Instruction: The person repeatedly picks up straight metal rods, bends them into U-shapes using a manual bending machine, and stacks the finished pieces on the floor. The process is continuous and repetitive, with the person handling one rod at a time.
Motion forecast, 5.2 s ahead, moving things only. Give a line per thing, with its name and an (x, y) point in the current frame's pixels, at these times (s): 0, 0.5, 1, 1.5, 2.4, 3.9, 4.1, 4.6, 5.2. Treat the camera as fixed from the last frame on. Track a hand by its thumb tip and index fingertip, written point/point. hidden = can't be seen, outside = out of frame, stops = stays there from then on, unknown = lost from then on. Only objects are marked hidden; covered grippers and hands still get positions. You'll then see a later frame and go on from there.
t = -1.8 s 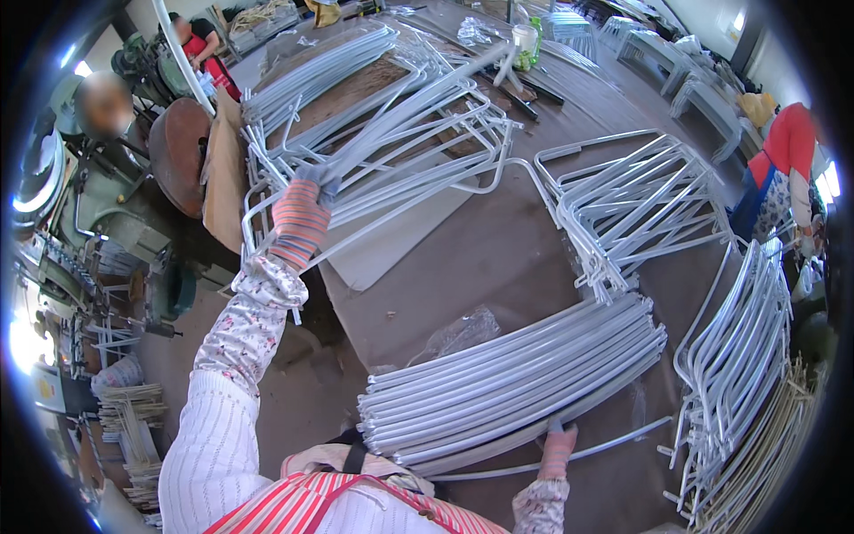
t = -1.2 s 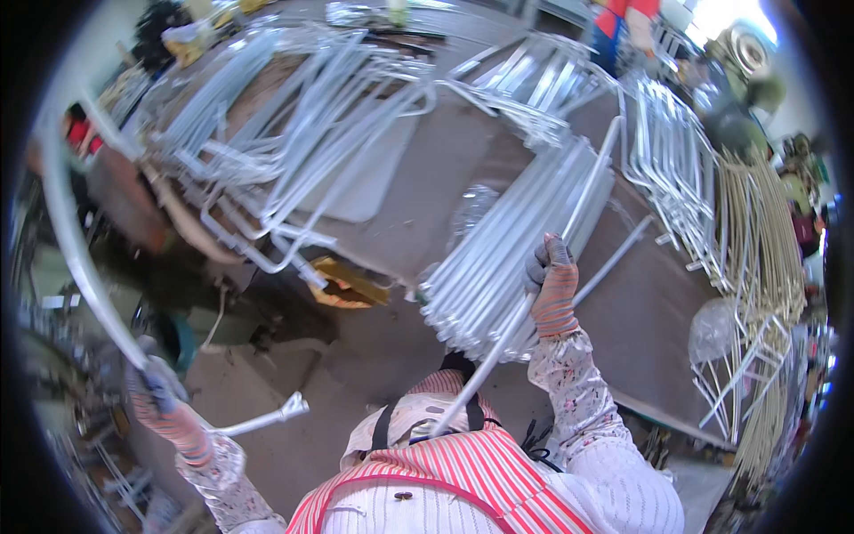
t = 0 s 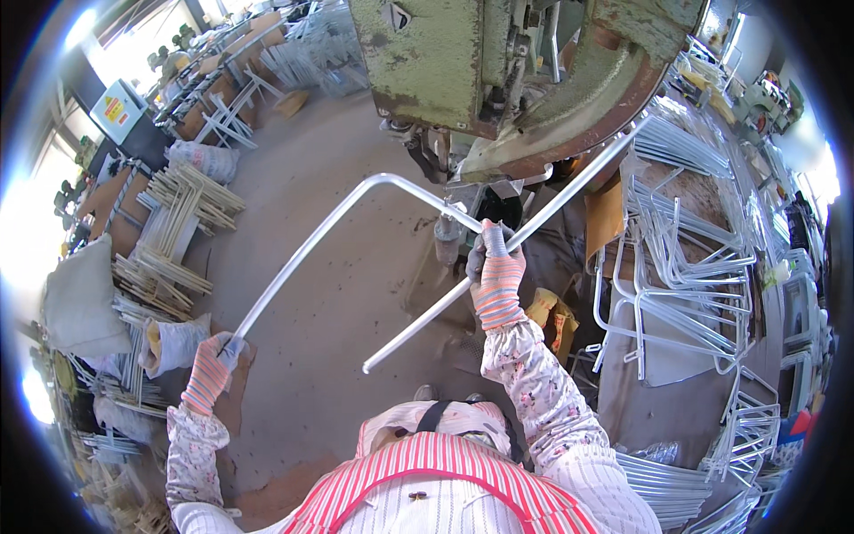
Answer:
U-shaped silver metal tube: (263, 302) (267, 290) (256, 284) (244, 289) (262, 241) (641, 305) (638, 298) (641, 322) (627, 310)
straight silver metal rod: (500, 254) (424, 331) (338, 317) (290, 343) (314, 309) (540, 296) (545, 298) (542, 315) (546, 320)
left hand: (240, 340)/(244, 352) (336, 407)/(322, 373) (253, 415)/(259, 416) (173, 424)/(181, 423) (152, 398)/(162, 405) (437, 180)/(435, 175) (445, 185)/(439, 183) (443, 194)/(437, 198) (430, 229)/(419, 221)
right hand: (487, 218)/(490, 226) (381, 355)/(380, 352) (347, 317)/(360, 296) (346, 302)/(357, 282) (336, 297)/(350, 280) (585, 374)/(578, 336) (592, 377)/(584, 338) (581, 380)/(573, 342) (581, 379)/(575, 336)

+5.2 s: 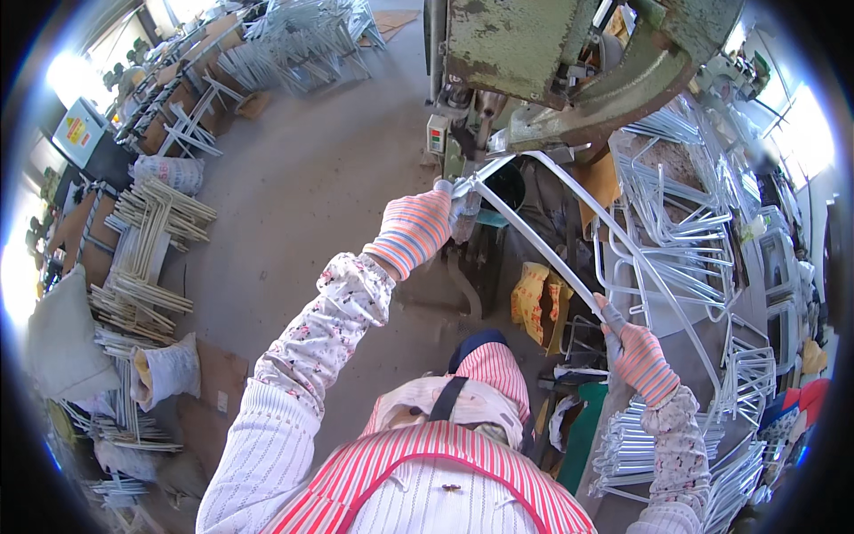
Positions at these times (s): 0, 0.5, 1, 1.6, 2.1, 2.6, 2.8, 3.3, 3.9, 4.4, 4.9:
U-shaped silver metal tube: (646, 264) (668, 277) (688, 371) (753, 441) (750, 448) (758, 455) (763, 470) (749, 466) (741, 452) stops
straight silver metal rod: (574, 283) (586, 288) (627, 412) (710, 450) (729, 482) (730, 499) (744, 507) (737, 491) hidden hidden hidden
straight silver metal rod: hidden hidden (634, 497) (634, 497) (634, 497) (634, 497) (634, 497) (638, 496) (643, 520) (700, 481) (749, 387)
U-shaped silver metal tube: hidden hidden hidden hidden hidden hidden hidden hidden hidden (701, 288) (661, 178)
left hand: (448, 209)/(436, 201) (441, 203)/(431, 201) (535, 227)/(536, 206) (775, 319)/(790, 304) (733, 450)/(715, 463) (746, 439)/(736, 443) (753, 464)/(745, 471) (737, 476)/(732, 482) (707, 391)/(710, 377) (689, 294)/(687, 289) (605, 265)/(617, 244)
right hand: (609, 334)/(599, 295) (614, 343)/(613, 304) (634, 506)/(639, 518) outside unknown

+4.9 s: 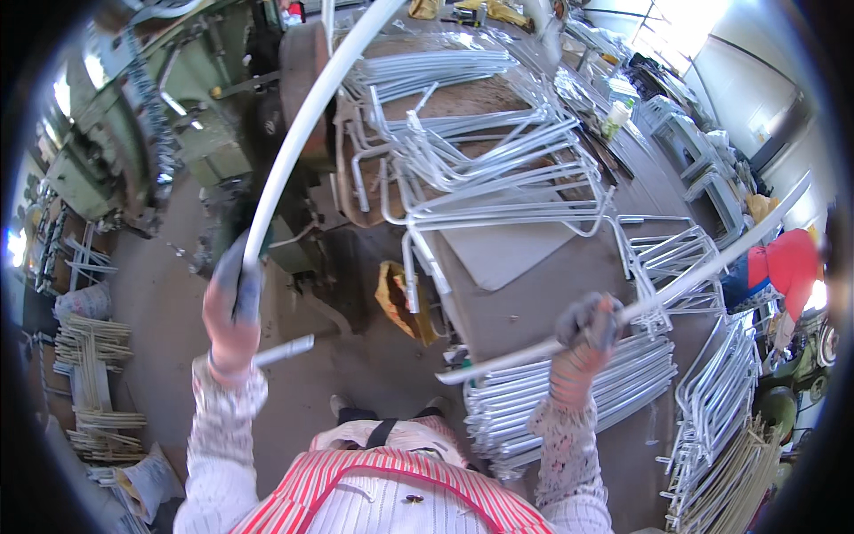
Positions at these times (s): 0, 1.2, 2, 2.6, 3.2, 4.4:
straight silver metal rod: (638, 308) (229, 304) (167, 372) (141, 371) (158, 368) (217, 403)
U-shaped silver metal tube: (291, 147) (118, 356) (114, 354) (108, 350) (118, 342) (219, 329)
left hand: (254, 271)/(255, 245) (122, 395)/(132, 408) (152, 495)/(141, 490) (128, 497)/(121, 499) (114, 494)/(122, 490) (130, 383)/(132, 363)
right hand: (611, 301)/(596, 317) (211, 241)/(214, 245) (168, 368)/(167, 355) (147, 360)/(157, 340) (150, 355)/(160, 335) (240, 421)/(222, 394)

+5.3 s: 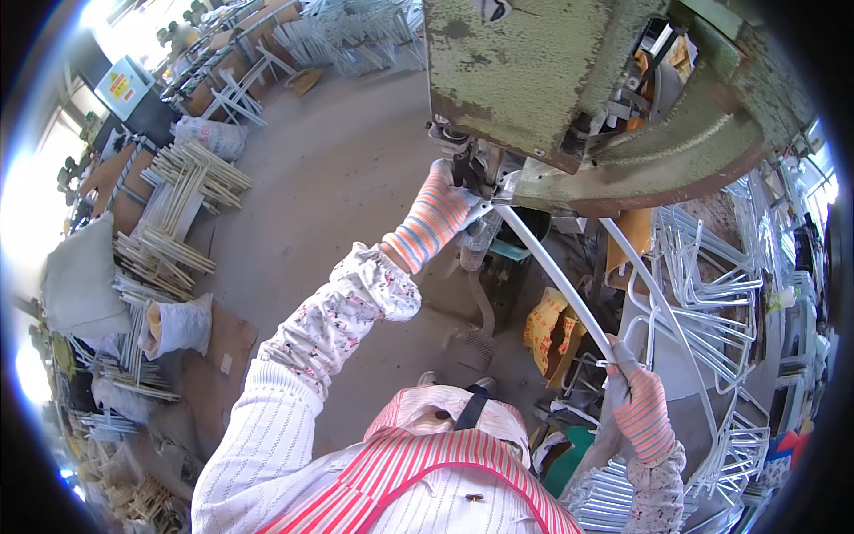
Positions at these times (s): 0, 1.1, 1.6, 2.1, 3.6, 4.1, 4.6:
straight silver metal rod: (587, 318) (579, 332) (583, 344) (597, 413) hidden hidden hidden
U-shaped silver metal tube: (678, 331) (668, 322) (669, 328) (658, 324) (698, 523) stops
U-shaped silver metal tube: hidden hidden hidden hidden (685, 334) (703, 343) (705, 294)
straight silver metal rod: hidden hidden hidden hidden (581, 530) (581, 531) outside
left hand: (477, 192)/(470, 176) (460, 241)/(448, 238) (456, 243)/(443, 238) (457, 245)/(467, 257) (659, 326)/(668, 307) (694, 345)/(695, 333) (672, 311)/(676, 305)
right hand: (613, 369)/(609, 338) (598, 373)/(606, 347) (597, 377)/(604, 350) (593, 422)/(597, 418) outside (610, 531)/outside outside

